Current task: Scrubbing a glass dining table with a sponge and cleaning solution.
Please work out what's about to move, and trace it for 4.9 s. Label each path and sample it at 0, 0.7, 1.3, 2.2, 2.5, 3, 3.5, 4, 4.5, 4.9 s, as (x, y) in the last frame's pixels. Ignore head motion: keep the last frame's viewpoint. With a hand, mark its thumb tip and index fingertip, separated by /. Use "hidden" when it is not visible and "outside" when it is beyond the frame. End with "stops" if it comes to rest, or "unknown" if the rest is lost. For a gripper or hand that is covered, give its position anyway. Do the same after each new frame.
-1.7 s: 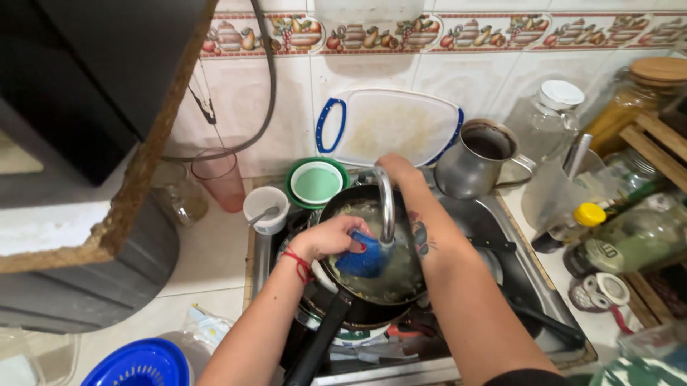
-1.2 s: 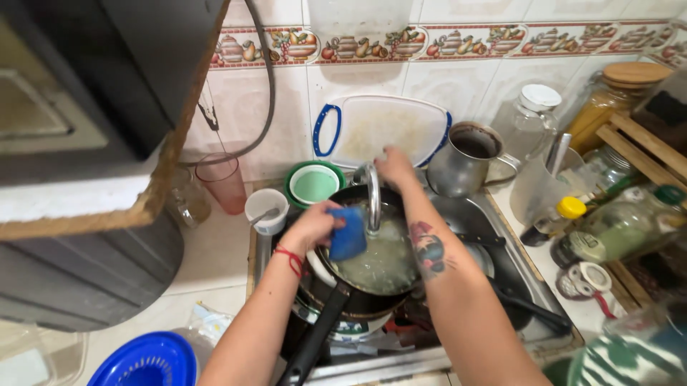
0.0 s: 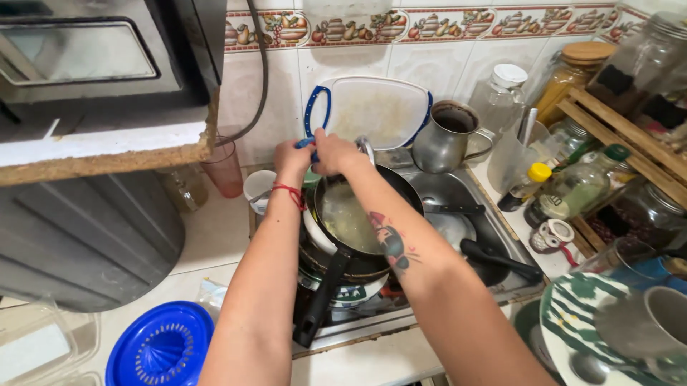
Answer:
blue sponge: (307, 145) (311, 157) (291, 171) (297, 168) (316, 117) (475, 196) (606, 336) outside hidden hidden
left hand: (312, 145)/(309, 145) (270, 162)/(295, 168) (265, 160)/(298, 164) (258, 161)/(291, 157) (278, 130)/(296, 131) (450, 186)/(444, 178) (583, 286)/(575, 281) outside unknown
right hand: (316, 162)/(321, 139) (298, 173)/(297, 172) (293, 168)/(293, 167) (300, 150)/(300, 153) (326, 100)/(320, 100) (504, 180)/(489, 180) (630, 347)/(629, 331) outside unknown

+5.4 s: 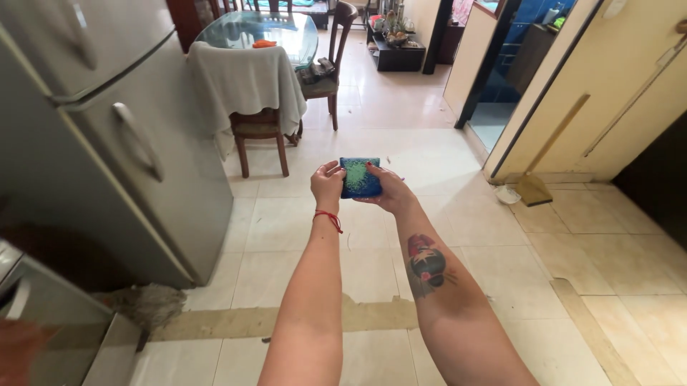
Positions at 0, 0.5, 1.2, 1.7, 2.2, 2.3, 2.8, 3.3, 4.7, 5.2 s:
blue sponge: (360, 178) (353, 134) (343, 75) (320, 52) (306, 44) (300, 45) (270, 53) (249, 60) (238, 69) (233, 68)
left hand: (342, 171)/(337, 162) (340, 130)/(335, 124) (330, 73)/(328, 69) (308, 59)/(306, 56) (296, 47)/(294, 44) (292, 51)/(290, 49) (262, 61)/(258, 59) (248, 66)/(245, 67) (238, 60)/(225, 64) (239, 58)/(225, 62)
right hand: (369, 163)/(360, 166) (359, 119)/(353, 125) (348, 59)/(343, 64) (324, 36)/(320, 42) (308, 31)/(305, 36) (303, 31)/(300, 36) (273, 43)/(269, 44) (253, 64)/(252, 61) (247, 73)/(237, 68) (241, 72)/(231, 67)

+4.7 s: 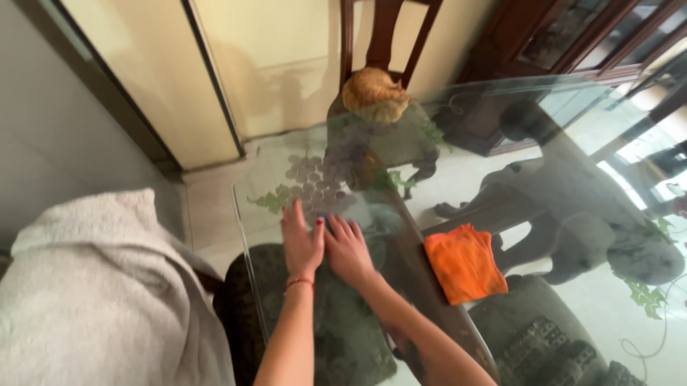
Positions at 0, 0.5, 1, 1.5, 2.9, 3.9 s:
blue sponge: (325, 224) (317, 215) (312, 217) (308, 215) (282, 169) (339, 194)
left hand: (323, 222)/(299, 202) (329, 222)/(303, 199) (329, 223)/(297, 198) (325, 223)/(291, 199) (309, 217)/(269, 201) (312, 220)/(278, 202)
right hand: (331, 247)/(323, 223) (321, 235)/(316, 212) (317, 238)/(309, 217) (310, 238)/(301, 216) (287, 179)/(284, 171) (343, 201)/(344, 185)

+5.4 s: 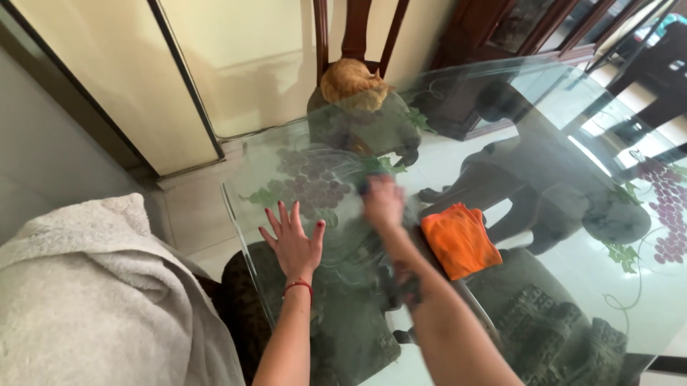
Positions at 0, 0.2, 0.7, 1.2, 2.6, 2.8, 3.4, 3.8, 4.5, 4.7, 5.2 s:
blue sponge: (368, 186) (337, 227) (333, 188) (326, 185) (278, 157) (282, 183) (387, 174) (366, 175) (393, 121) (339, 136) (391, 170)
left hand: (324, 222)/(296, 204) (331, 222)/(303, 201) (324, 198)/(295, 179) (319, 179)/(292, 165) (303, 175)/(269, 168) (302, 177)/(267, 172) (350, 173)/(325, 155) (356, 156)/(330, 140) (365, 153)/(339, 135) (366, 153)/(339, 135) (380, 173)/(354, 151)
right hand: (368, 200)/(371, 181) (332, 242)/(331, 222) (334, 208)/(333, 187) (331, 198)/(328, 177) (282, 168)/(277, 156) (289, 205)/(274, 187) (389, 185)/(389, 165) (371, 190)/(367, 167) (393, 127)/(396, 112) (347, 136)/(346, 123) (398, 184)/(396, 165)

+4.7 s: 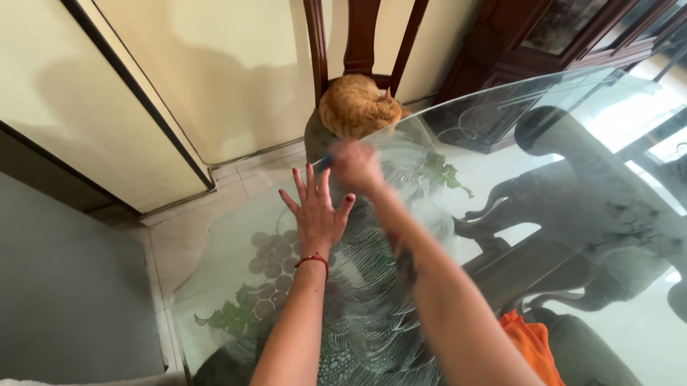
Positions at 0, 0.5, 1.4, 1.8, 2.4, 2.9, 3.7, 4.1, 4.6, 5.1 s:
blue sponge: (327, 162) (390, 202) (384, 208) (394, 217) (277, 221) (244, 221) (265, 274) (237, 207) (276, 244) (345, 259)
left hand: (355, 195)/(324, 169) (373, 218)/(342, 187) (370, 254)/(340, 223) (281, 275)/(247, 260) (250, 287)/(224, 272) (264, 284)/(228, 268) (267, 283)/(223, 264) (269, 284)/(227, 263) (272, 294)/(230, 275) (285, 313)/(244, 289)
right hand: (337, 162)/(336, 146) (398, 218)/(395, 195) (388, 224)/(391, 197) (391, 233)/(395, 204) (281, 238)/(276, 215) (246, 235)/(243, 215) (274, 305)/(264, 282) (238, 224)/(239, 207) (285, 267)/(280, 245) (343, 272)/(347, 252)

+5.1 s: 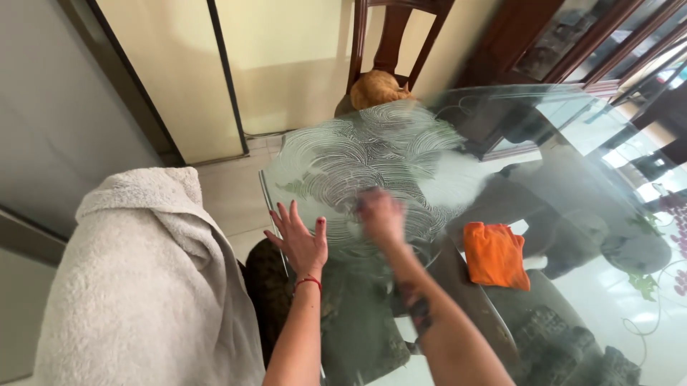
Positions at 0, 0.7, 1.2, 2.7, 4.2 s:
blue sponge: (366, 200) (339, 249) (325, 247) (307, 221) (374, 266)
left hand: (325, 217)/(293, 201) (347, 251)/(313, 231) (347, 263)/(311, 242) (348, 263)/(307, 244) (349, 325)/(322, 302)
right hand: (364, 210)/(368, 196) (339, 276)/(334, 251) (334, 275)/(322, 250) (314, 233)/(307, 213) (365, 283)/(367, 258)

